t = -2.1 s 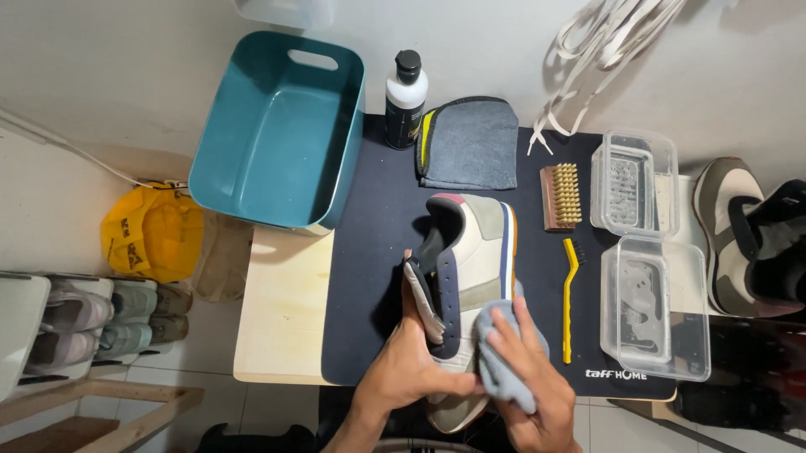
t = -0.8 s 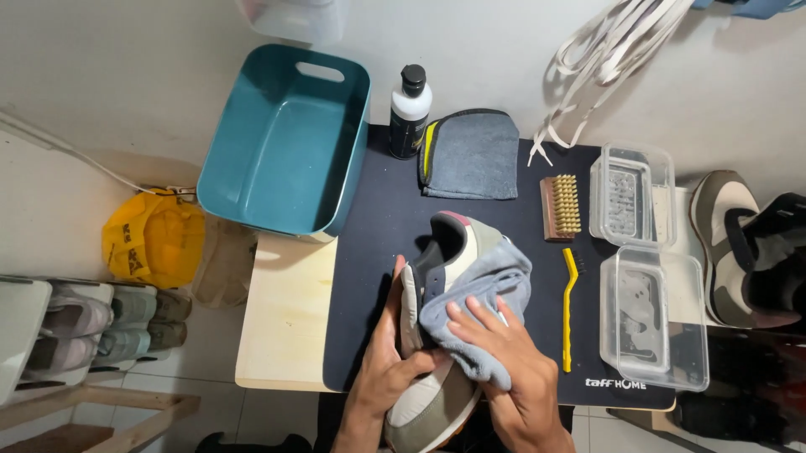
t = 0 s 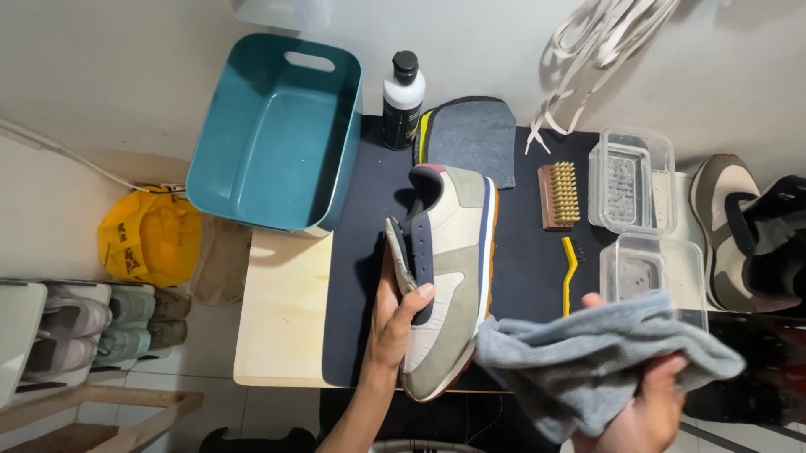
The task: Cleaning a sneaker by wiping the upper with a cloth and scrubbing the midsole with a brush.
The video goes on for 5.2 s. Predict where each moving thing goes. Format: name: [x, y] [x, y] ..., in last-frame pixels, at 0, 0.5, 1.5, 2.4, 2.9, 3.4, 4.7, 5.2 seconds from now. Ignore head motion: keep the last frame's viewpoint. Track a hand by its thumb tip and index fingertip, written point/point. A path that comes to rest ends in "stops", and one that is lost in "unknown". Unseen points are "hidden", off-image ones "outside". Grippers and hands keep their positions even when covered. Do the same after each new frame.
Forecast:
white and olive sneaker with navy trim and pink heel tab: [448, 279] [452, 283] [454, 268] [453, 315] [459, 310] [464, 306] [448, 291] [439, 303]
light blue-gray microfiber cloth: [598, 359] [496, 265] [479, 356] [498, 239] [506, 291] [616, 264] [568, 315] [510, 207]
left hand: [431, 285]/[394, 219] [442, 290]/[399, 226] [438, 279]/[392, 223] [446, 303]/[422, 233] [449, 312]/[420, 233] [442, 306]/[416, 231] [445, 221]/[433, 242] [445, 244]/[450, 225]
right hand: [677, 362]/[609, 316] [508, 316]/[471, 274] [439, 433]/[421, 414] [492, 272]/[476, 232] [494, 348]/[470, 314] [659, 277]/[667, 241] [609, 318]/[591, 283] [482, 234]/[461, 198]

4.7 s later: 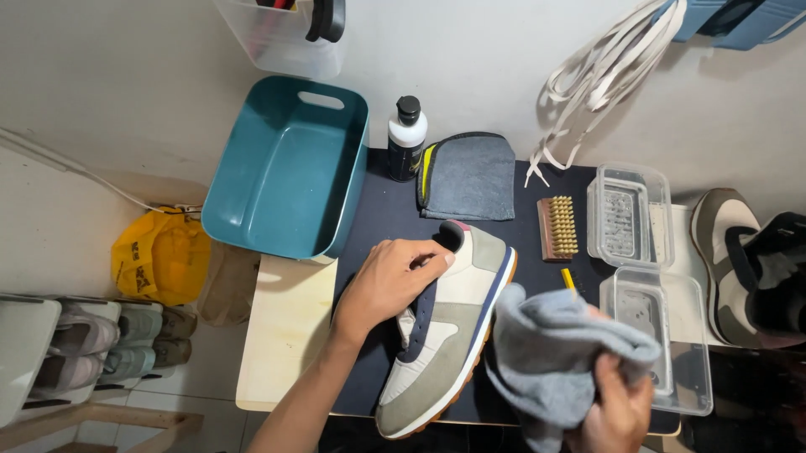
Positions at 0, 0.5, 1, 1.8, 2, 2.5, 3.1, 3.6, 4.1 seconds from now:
white and olive sneaker with navy trim and pink heel tab: [446, 327] [437, 338] [419, 338] [426, 343] [419, 344] [436, 322] [432, 341] [437, 333] [445, 342]
light blue-gray microfiber cloth: [564, 355] [506, 247] [478, 291] [474, 270] [466, 288] [480, 398] [534, 288] [491, 372] [457, 451]
left hand: [443, 259]/[432, 279] [444, 281]/[449, 261] [436, 266]/[431, 248] [425, 271]/[425, 249] [421, 267]/[420, 244] [423, 273]/[426, 254] [455, 267]/[455, 257] [456, 263]/[457, 255] [494, 276]/[448, 278]
right hand: [604, 360]/[587, 322] [479, 273]/[460, 237] [484, 367]/[431, 323] [468, 304]/[439, 266] [456, 339]/[427, 314] [541, 441]/[509, 420] [496, 304]/[491, 270] [478, 434]/[451, 391] outside

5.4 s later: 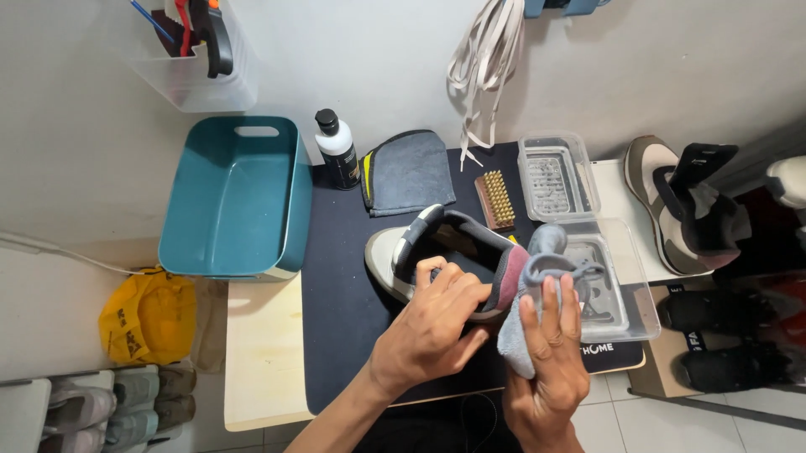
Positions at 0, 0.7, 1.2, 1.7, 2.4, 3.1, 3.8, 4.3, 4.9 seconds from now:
white and olive sneaker with navy trim and pink heel tab: [447, 258] [464, 259] [453, 289] [448, 285] [428, 268] [445, 267] [395, 335] [426, 304] [401, 298]
light blue-gray microfiber cloth: [539, 292] [522, 343] [626, 289] [600, 272] [515, 292] [526, 344] [448, 345] [485, 346] [462, 398]
left hand: [486, 322]/[486, 301] [493, 309]/[486, 285] [475, 350]/[457, 320] [478, 346]/[462, 311] [477, 322]/[475, 324] [476, 318]/[468, 314] [423, 411]/[410, 421] [455, 414]/[430, 415] [428, 381]/[401, 382]
right hand: [519, 342]/[523, 306] [532, 396]/[498, 354] [694, 284]/[721, 243] [612, 299]/[638, 249] [502, 356]/[498, 324] [548, 403]/[512, 362] [473, 394]/[441, 352] [484, 448]/[464, 399] [429, 439]/[405, 426]

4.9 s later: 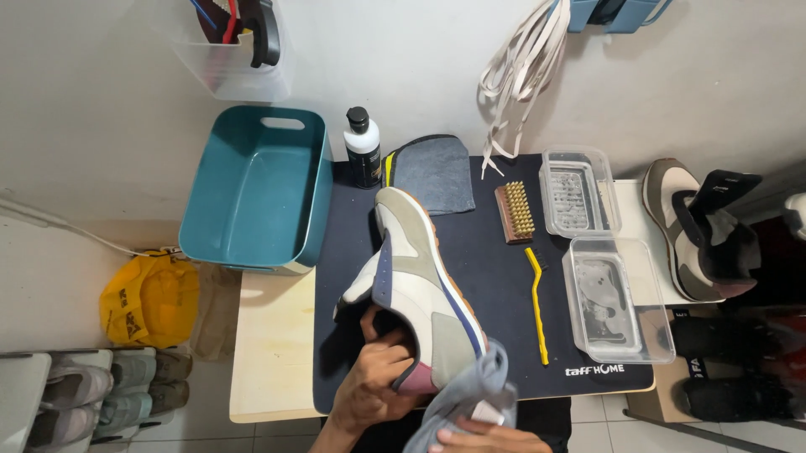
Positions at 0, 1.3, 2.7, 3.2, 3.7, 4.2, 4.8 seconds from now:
white and olive sneaker with navy trim and pink heel tab: [416, 297] [416, 294] [423, 294] [419, 289] [394, 268] [415, 277] [416, 282]
light blue-gray microfiber cloth: [469, 403] [454, 297] [452, 265] [494, 332] [555, 310] [610, 278] [499, 284]
left hand: [437, 382]/[410, 382] [411, 391]/[422, 394] [442, 378]/[372, 308] [417, 369]/[376, 309] [339, 320]/[326, 291] [329, 287]/[336, 260] [330, 295]/[333, 265]
right hand: [433, 440]/[409, 426] [450, 353]/[437, 313] [443, 307]/[411, 284] [544, 353]/[515, 339] [625, 304]/[601, 272] [642, 301]/[659, 261] [478, 332]/[462, 283]

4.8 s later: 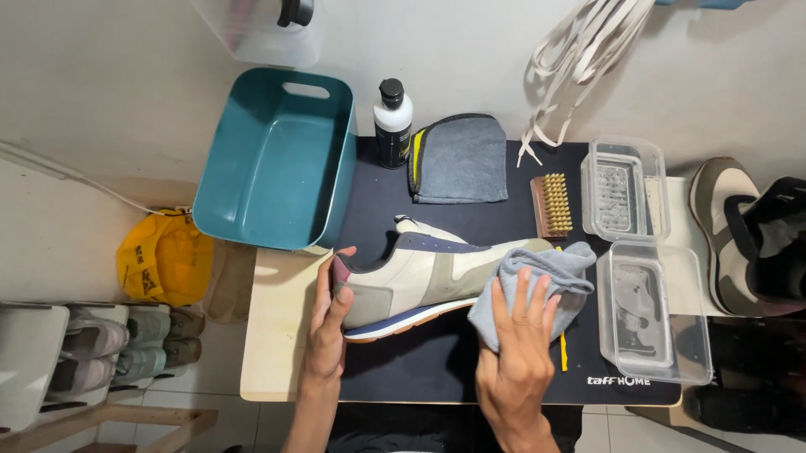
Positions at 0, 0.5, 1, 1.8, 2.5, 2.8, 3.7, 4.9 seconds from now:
white and olive sneaker with navy trim and pink heel tab: [441, 279] [442, 276] [450, 321] [442, 326] [467, 368] stops
light blue-gray microfiber cloth: [531, 289] [401, 348] [457, 415] [602, 343] [576, 343] [536, 269] [499, 252] [516, 215]
left hand: [349, 287]/[352, 253] [345, 297]/[346, 256] [356, 352]/[366, 284] [364, 320]/[336, 279] [597, 334]/[598, 294] [532, 232]/[527, 220] [496, 200]/[493, 224] [499, 152]/[522, 176]
right hand: [503, 338]/[492, 286] [368, 417]/[343, 365] [541, 436]/[487, 411] [669, 343]/[657, 309] [625, 346]/[607, 284] [620, 316]/[584, 270] [580, 300]/[570, 251] [660, 144]/[645, 140]

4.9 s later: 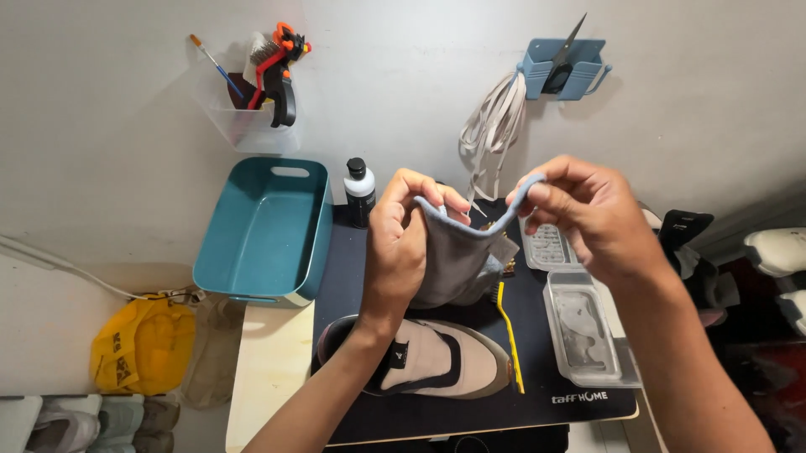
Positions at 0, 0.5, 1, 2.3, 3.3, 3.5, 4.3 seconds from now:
white and olive sneaker with navy trim and pink heel tab: [418, 359] [418, 359] [418, 359] [418, 359] [416, 325] [415, 309] [452, 296]
light blue-gray microfiber cloth: [460, 252] [542, 100] [724, 142] [575, 158] stops
left hand: [423, 198]/[437, 210] [482, 143]/[486, 115] [501, 235]/[507, 197] [371, 334]/[376, 312] [406, 324]/[403, 324] [396, 290]/[395, 295] [367, 297]/[344, 261]

